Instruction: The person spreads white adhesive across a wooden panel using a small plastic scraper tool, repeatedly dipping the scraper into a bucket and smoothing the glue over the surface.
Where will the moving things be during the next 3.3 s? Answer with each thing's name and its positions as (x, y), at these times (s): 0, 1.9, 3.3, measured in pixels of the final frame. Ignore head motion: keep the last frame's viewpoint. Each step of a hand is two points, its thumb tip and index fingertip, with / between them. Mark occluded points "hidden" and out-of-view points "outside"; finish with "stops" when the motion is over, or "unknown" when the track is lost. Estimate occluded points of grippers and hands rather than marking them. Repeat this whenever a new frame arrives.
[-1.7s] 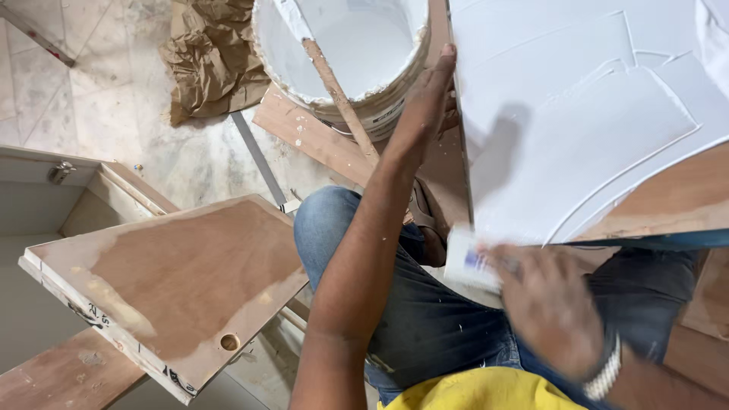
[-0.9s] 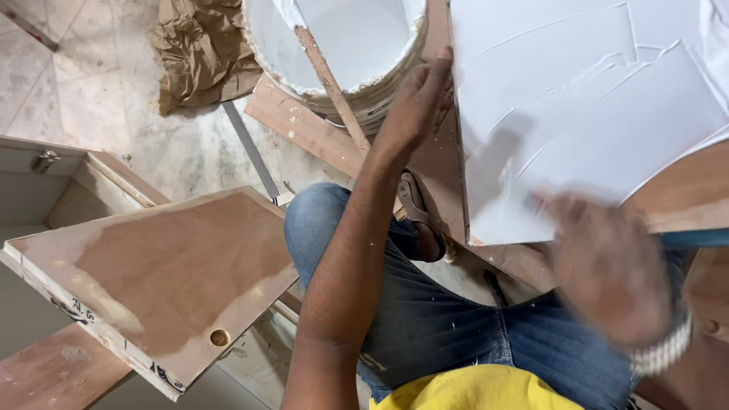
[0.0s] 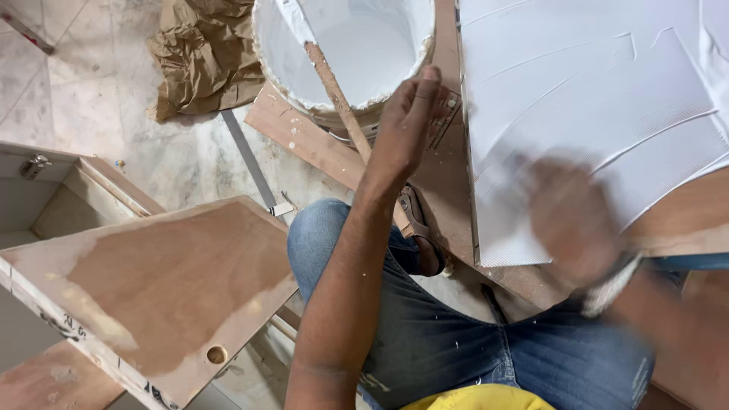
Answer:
glue-coated wooden panel: (615, 114) (656, 107) (692, 145)
small white plastic scraper: (518, 177) (495, 218) outside
left hand: (425, 72)/(438, 84) (473, 100)/(473, 115) (443, 107)/(429, 116)
right hand: (559, 204)/(556, 194) (533, 239)/(514, 216) outside

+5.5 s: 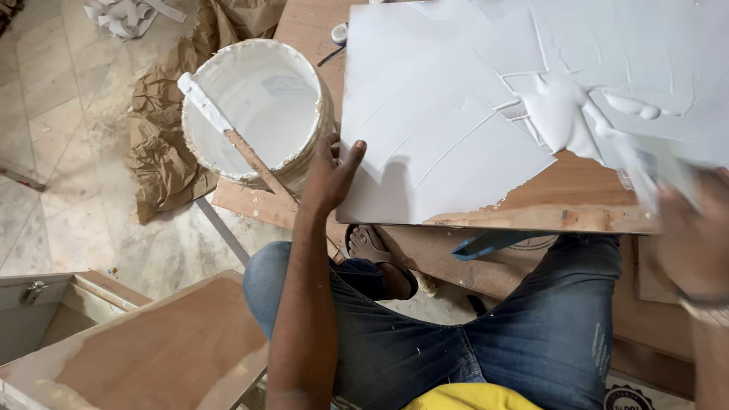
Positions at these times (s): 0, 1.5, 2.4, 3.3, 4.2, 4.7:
glue-coated wooden panel: (558, 114) (529, 105) (543, 103) (541, 108) (569, 122) (561, 116)
small white plastic scraper: (655, 169) (471, 156) (452, 197) (593, 59) (525, 254) outside
left hand: (361, 143)/(336, 140) (353, 140)/(349, 146) (341, 141)/(347, 143) (346, 139)/(328, 136) (336, 142)/(325, 144) (330, 141)/(327, 146)
right hand: (672, 202)/(676, 172) (505, 179)/(480, 158) (486, 187)/(470, 168) (604, 78)/(592, 65) (554, 271)/(537, 240) (631, 204)/(637, 176)

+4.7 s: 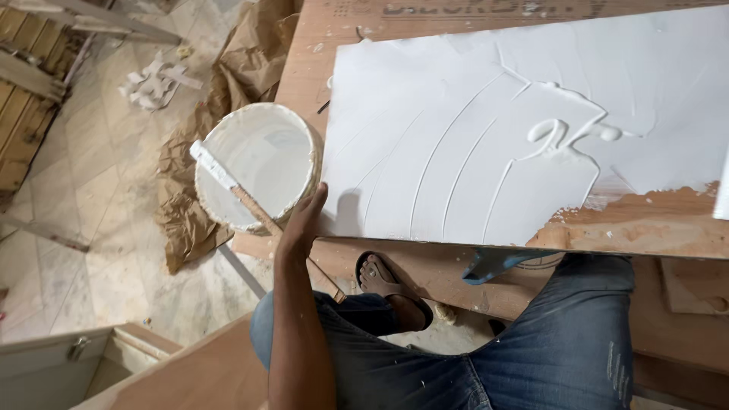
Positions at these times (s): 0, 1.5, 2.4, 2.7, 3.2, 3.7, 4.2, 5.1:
glue-coated wooden panel: (535, 137) (491, 126) (510, 137) (511, 132) (504, 124) (509, 130) (511, 126) (504, 129)
small white plastic scraper: (723, 188) (483, 158) (573, 79) (422, 224) (522, 110) (555, 107) (435, 242) (540, 136)
left hand: (321, 186)/(323, 189) (325, 214)/(350, 216) (339, 203)/(374, 210) (318, 190)/(360, 193) (331, 187)/(368, 182) (337, 183)/(381, 187) (325, 183)/(367, 176) (358, 175)/(395, 184)
right hand: (616, 213)/(617, 186) (501, 172)/(487, 152) (588, 97)/(579, 86) (454, 228)/(424, 214) (546, 132)/(525, 110) (582, 126)/(561, 108) (476, 246)/(442, 228) (558, 154)/(545, 143)

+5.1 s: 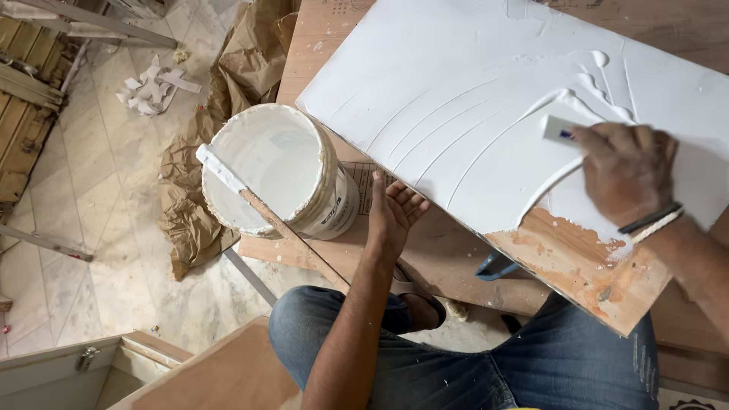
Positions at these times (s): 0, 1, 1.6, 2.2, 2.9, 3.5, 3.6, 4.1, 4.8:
glue-coated wooden panel: (524, 125) (522, 134) (529, 139) (531, 144) (531, 149) (539, 154) (538, 156) (541, 174) (541, 181)
small white plastic scraper: (564, 131) (500, 264) (494, 298) (466, 303) (499, 325) (539, 296) (585, 202) (473, 336) (497, 351)
left hand: (374, 175)/(410, 183) (373, 161)/(398, 174) (392, 169)/(418, 181) (383, 167)/(422, 170) (402, 170)/(430, 180) (399, 168)/(423, 173) (399, 169)/(426, 173) (393, 171)/(426, 176) (391, 167)/(423, 182)
right hand: (584, 149)/(569, 139) (537, 268)/(511, 249) (532, 309)/(507, 285) (498, 295)/(475, 283) (538, 338)/(503, 310) (576, 310)/(545, 297) (620, 235)/(588, 204) (507, 348)/(478, 320) (536, 365)/(506, 334)

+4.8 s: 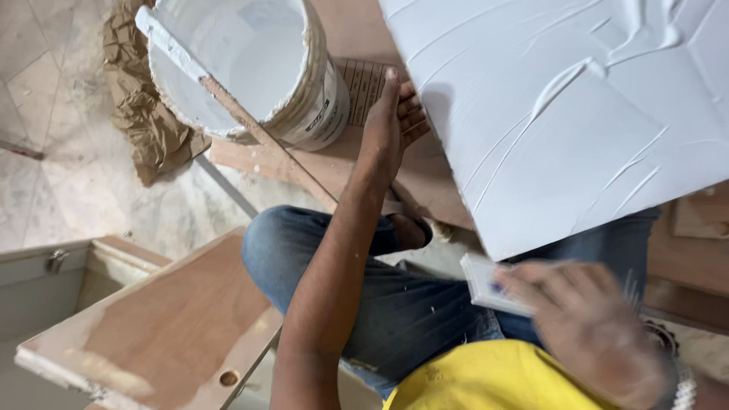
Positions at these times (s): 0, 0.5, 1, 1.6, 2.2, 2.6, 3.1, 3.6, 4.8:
glue-coated wooden panel: (569, 97) (552, 42) (521, 21) (514, 14) (507, 33) (519, 29) (521, 25) (533, 35) (541, 30)
small white plastic scraper: (496, 285) outside outside outside outside (396, 12) outside (417, 66) (426, 176)
left hand: (389, 70)/(425, 94) (394, 84)/(421, 106) (382, 84)/(425, 108) (401, 97)/(430, 117) (392, 116)/(439, 117) (393, 118)/(441, 118) (374, 112)/(426, 109) (341, 117)/(388, 105) (348, 85)/(395, 89)
right hand: (535, 299)/(508, 268) outside outside outside outside (424, 36)/outside outside (448, 79)/(430, 57) (463, 195)/(443, 161)

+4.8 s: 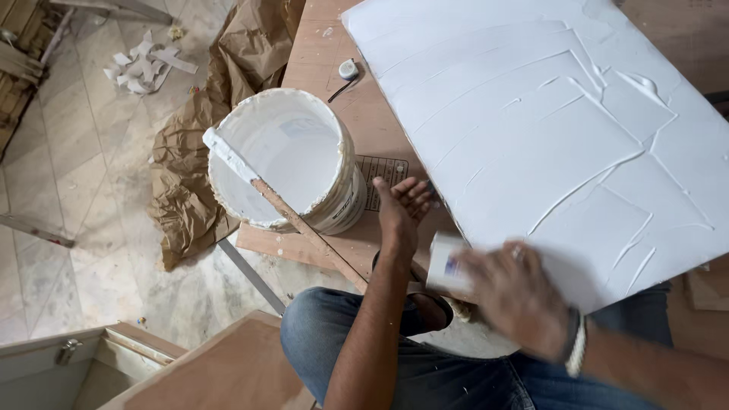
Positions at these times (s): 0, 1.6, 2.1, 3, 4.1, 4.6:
glue-coated wooden panel: (541, 137) (544, 148) (546, 138) (536, 126) (527, 131) (518, 147)
small white plastic scraper: (451, 264) outside outside (590, 76) (546, 132) (626, 269)
left hand: (375, 181)/(415, 182) (406, 180)/(401, 160) (400, 169)/(399, 153) (370, 146)/(393, 156) (378, 148)/(380, 154) (376, 145)/(380, 155)
right hand: (487, 282)/(466, 251) outside outside/(720, 188) (630, 89)/(613, 77) (582, 149)/(568, 137) (672, 289)/(651, 264)

